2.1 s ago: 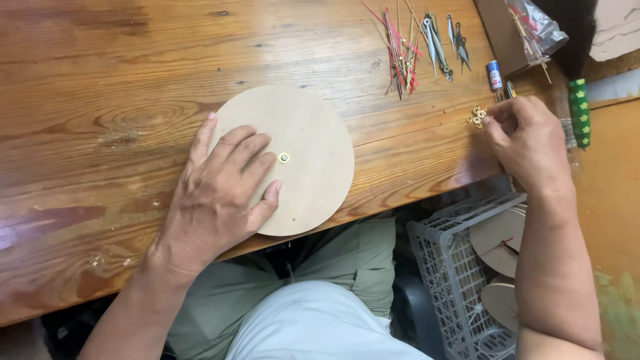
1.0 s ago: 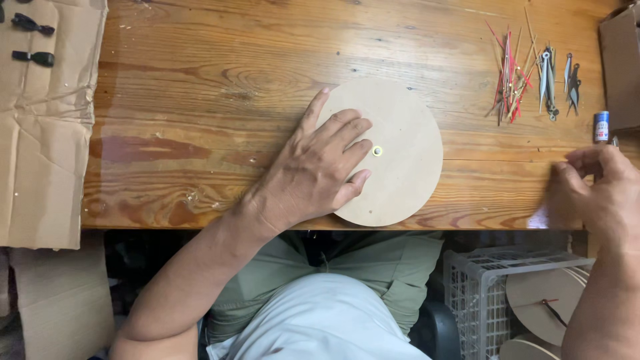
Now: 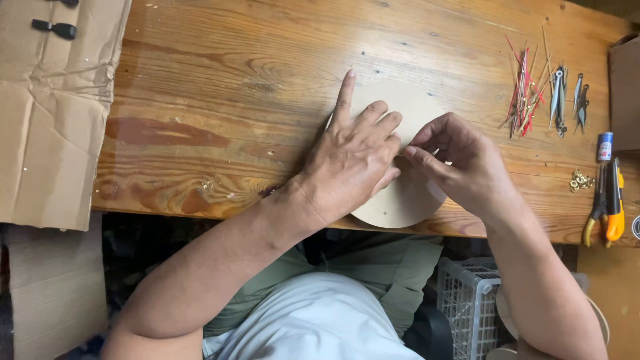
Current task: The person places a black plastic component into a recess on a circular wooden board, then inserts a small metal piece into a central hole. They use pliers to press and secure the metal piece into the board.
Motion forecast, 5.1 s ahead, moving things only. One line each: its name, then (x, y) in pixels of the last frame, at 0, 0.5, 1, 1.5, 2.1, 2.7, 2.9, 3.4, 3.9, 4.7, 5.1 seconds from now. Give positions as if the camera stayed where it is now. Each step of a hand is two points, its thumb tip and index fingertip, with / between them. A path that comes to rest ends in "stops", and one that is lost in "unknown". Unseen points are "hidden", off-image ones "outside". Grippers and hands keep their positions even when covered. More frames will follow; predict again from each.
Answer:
left hand: (400, 173)/(388, 148) (399, 174)/(390, 146) (388, 163)/(387, 147) (388, 153)/(389, 148) (391, 150)/(416, 89) (390, 151)/(402, 89) (392, 151)/(406, 88) (400, 165)/(408, 90) (394, 150)/(407, 92) (399, 154)/(408, 93) (400, 158)/(407, 93)
right hand: (408, 152)/(419, 143) (410, 152)/(414, 145) (407, 163)/(411, 153) (404, 162)/(411, 155) (401, 159)/(416, 153) (403, 161)/(412, 156) (402, 156)/(404, 153) (399, 162)/(397, 151) (399, 159)/(402, 144) (406, 160)/(402, 151) (401, 160)/(403, 157)

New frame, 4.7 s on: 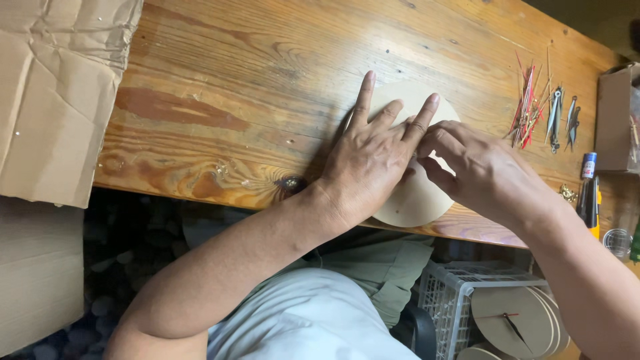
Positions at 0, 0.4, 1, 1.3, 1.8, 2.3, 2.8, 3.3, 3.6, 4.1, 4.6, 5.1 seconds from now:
left hand: (415, 156)/(437, 95) (416, 159)/(436, 96) (409, 148)/(434, 96) (406, 145)/(435, 97) (413, 166)/(433, 96) (406, 147)/(437, 94) (415, 159)/(436, 94) (408, 148)/(436, 95) (407, 147)/(438, 95) (410, 157)/(435, 94) (410, 150)/(438, 96) (408, 145)/(434, 96)

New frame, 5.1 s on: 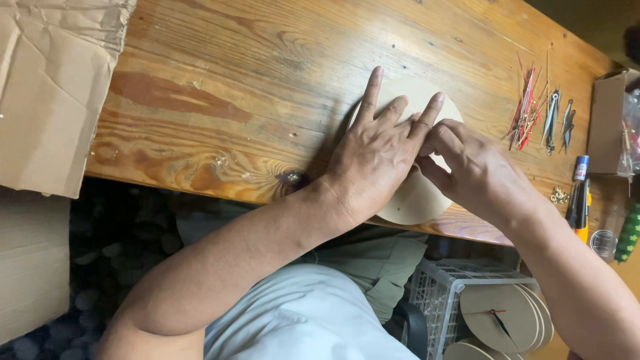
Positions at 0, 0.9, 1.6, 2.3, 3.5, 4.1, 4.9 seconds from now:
left hand: (412, 142)/(441, 93) (412, 142)/(441, 93) (409, 140)/(442, 95) (413, 140)/(441, 94) (409, 147)/(440, 95) (406, 163)/(436, 101) (394, 201)/(396, 124)
right hand: (419, 162)/(425, 150) (422, 162)/(428, 146) (442, 166)/(429, 146) (423, 161)/(426, 141) (422, 158)/(425, 154) (434, 161)/(431, 143) (420, 151)/(431, 155)

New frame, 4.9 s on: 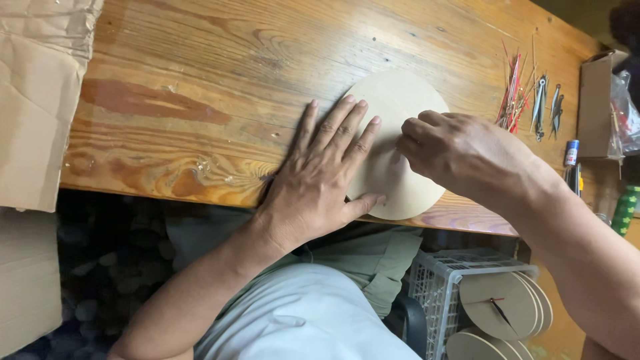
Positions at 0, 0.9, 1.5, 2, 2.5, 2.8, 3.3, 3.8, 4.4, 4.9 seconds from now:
needle-nose pliers with yellow handles: (567, 180) (567, 180) (571, 203) (551, 198) (564, 198) (569, 212) (574, 192) (480, 177) (452, 173) (446, 171)
left hand: (382, 198)/(378, 120) (393, 197)/(388, 123) (398, 197)/(398, 123) (392, 192)/(393, 123) (391, 191)/(392, 121) (391, 191)/(391, 120) (383, 196)/(382, 115) (379, 197)/(377, 115) stops
right hand: (406, 145)/(417, 149) (462, 166)/(476, 153) (554, 210)/(564, 225) (543, 206)/(545, 217) (553, 207)/(543, 221) (563, 203)/(558, 204) (579, 200)/(559, 207) (477, 195)/(487, 201) (445, 191)/(465, 197) (439, 189)/(457, 193)

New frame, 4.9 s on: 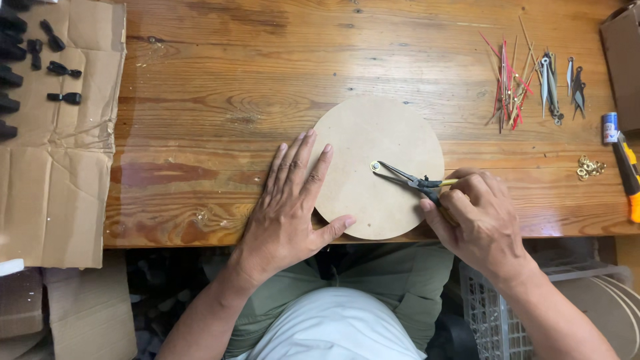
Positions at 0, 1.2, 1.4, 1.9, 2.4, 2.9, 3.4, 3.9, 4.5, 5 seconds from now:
left hand: (356, 220)/(331, 147) (357, 220)/(330, 148) (357, 220)/(330, 148) (357, 219)/(330, 149) (356, 220)/(331, 148) (350, 196)/(347, 148) (378, 172)/(378, 166) (374, 174)/(373, 169) (357, 161)/(358, 138) (337, 230)/(334, 131)
right hand: (423, 202)/(443, 204) (425, 199)/(444, 207) (425, 200)/(440, 198) (427, 198)/(447, 207) (427, 200)/(448, 208) (430, 196)/(448, 201) (427, 198)/(449, 207) (422, 199)/(444, 195) (424, 195)/(421, 179) (423, 193)/(425, 176)

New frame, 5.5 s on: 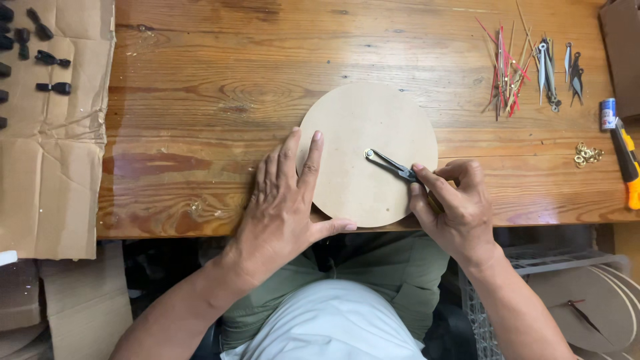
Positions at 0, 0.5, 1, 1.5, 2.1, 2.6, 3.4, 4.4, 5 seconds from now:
needle-nose pliers with yellow handles: (406, 173) (409, 173) (410, 173) (408, 172) (417, 174) (421, 167) (416, 167) stops
left hand: (356, 228)/(318, 136) (364, 242)/(320, 170) (348, 241)/(333, 131) (331, 227)/(353, 107) (339, 229)/(347, 111) (341, 228)/(344, 115) (342, 228)/(345, 116) (339, 226)/(336, 114) (368, 238)/(324, 131)
right hand: (417, 183)/(418, 165) (418, 183)/(420, 165) (419, 184)/(422, 166) (419, 184)/(422, 164) (417, 188)/(444, 173) (428, 181)/(447, 190) (424, 180)/(433, 163) (421, 179)/(421, 165) (425, 179)/(424, 166)

